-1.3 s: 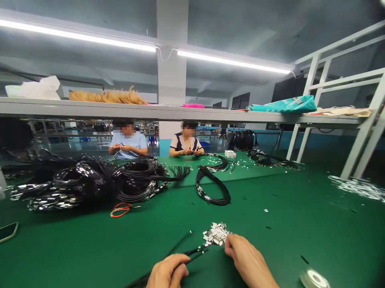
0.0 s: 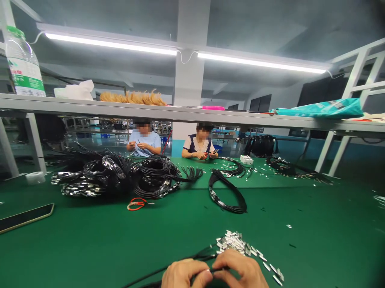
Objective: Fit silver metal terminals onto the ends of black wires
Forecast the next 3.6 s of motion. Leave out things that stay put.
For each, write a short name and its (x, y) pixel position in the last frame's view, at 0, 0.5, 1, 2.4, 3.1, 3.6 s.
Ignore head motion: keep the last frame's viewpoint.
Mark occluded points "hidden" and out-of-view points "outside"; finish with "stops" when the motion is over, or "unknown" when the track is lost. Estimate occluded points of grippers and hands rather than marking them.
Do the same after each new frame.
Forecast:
black wire: hidden (198, 282) (186, 270) hidden hidden hidden
black wire: hidden hidden hidden (193, 258) (197, 262) (199, 266)
silver metal terminal: hidden hidden hidden (225, 249) (217, 257) (221, 261)

